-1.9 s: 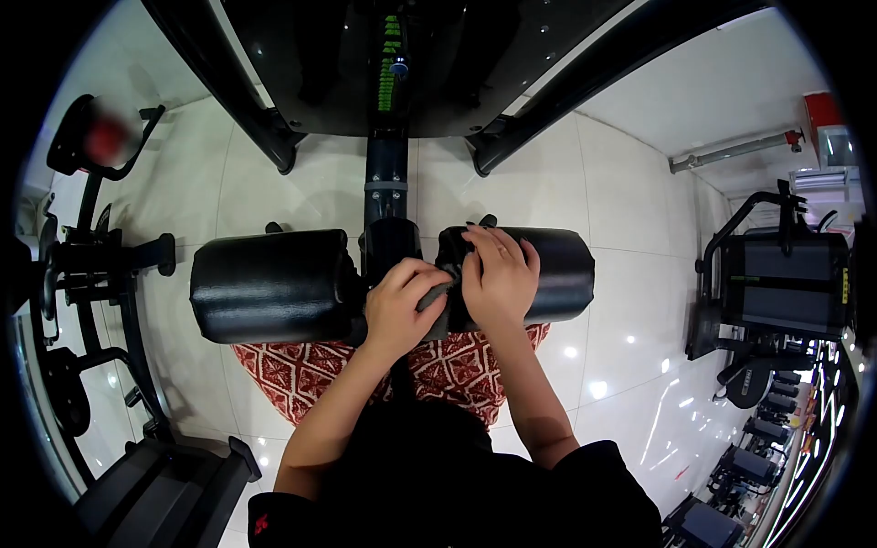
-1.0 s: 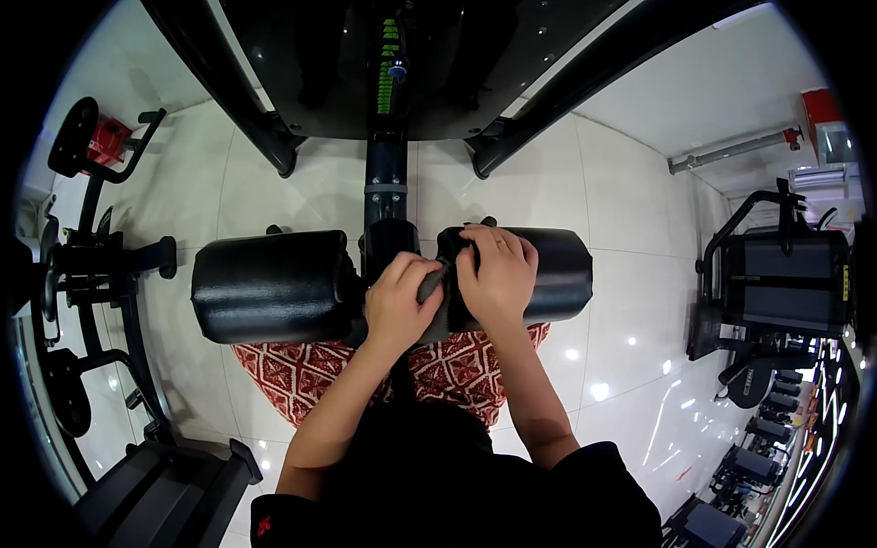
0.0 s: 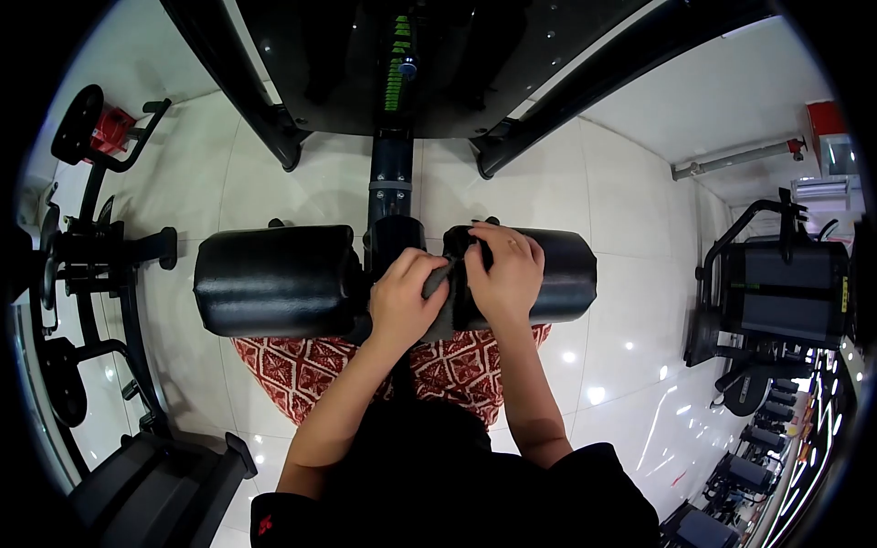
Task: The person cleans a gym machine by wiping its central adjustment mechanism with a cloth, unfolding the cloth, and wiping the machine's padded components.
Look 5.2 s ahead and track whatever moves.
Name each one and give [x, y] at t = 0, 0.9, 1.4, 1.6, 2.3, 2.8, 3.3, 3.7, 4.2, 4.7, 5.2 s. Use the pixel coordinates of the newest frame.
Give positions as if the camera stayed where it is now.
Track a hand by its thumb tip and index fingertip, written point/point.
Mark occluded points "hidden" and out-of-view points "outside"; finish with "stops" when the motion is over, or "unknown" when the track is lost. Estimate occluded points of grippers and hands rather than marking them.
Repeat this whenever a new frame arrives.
gray cleaning cloth: [438, 296] [439, 299] [441, 298] [439, 299] [439, 297] [464, 259] [436, 294] [440, 297] [437, 294] [443, 286] [441, 293]
left hand: [444, 281]/[441, 263] [443, 291]/[446, 272] [445, 291]/[449, 273] [444, 289]/[445, 271] [443, 287]/[446, 269] [465, 268]/[460, 233] [437, 291]/[440, 265] [440, 273]/[446, 253] [445, 285]/[449, 262] [440, 266]/[439, 245] [446, 281]/[446, 259]
right hand: [478, 246]/[479, 234] [498, 239]/[502, 229] [488, 223]/[492, 219] [490, 238]/[494, 232] [487, 229]/[492, 228] [491, 236]/[496, 230] [489, 233]/[495, 228] [491, 232]/[496, 228] [490, 230]/[497, 226] [476, 212]/[480, 206] [496, 268]/[500, 254]

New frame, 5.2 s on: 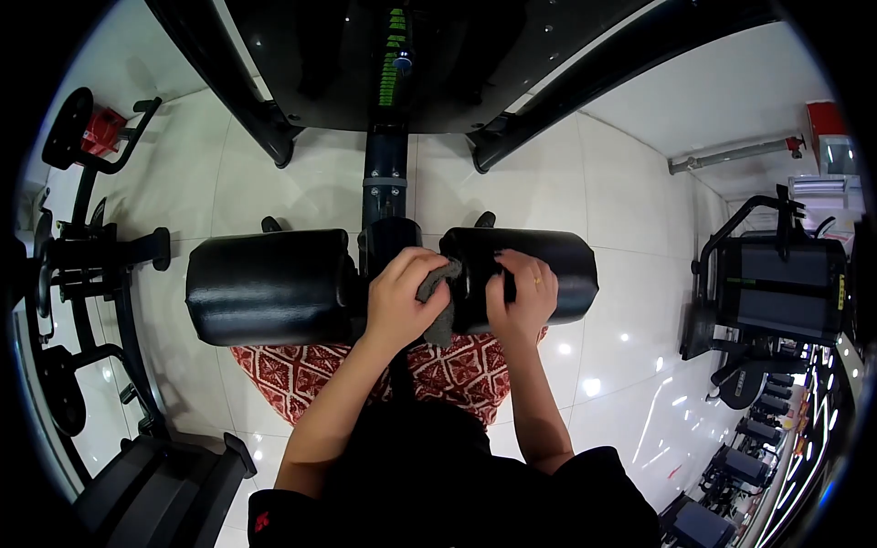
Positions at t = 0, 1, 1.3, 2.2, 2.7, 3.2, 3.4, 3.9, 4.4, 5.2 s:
right hand: [496, 272]/[500, 258] [498, 276]/[501, 263] [494, 248]/[497, 239] [498, 278]/[506, 263] [486, 225]/[489, 222] [487, 256]/[489, 244] [491, 282]/[495, 267] [476, 218]/[480, 210] [478, 233]/[481, 222] [483, 258]/[486, 248]

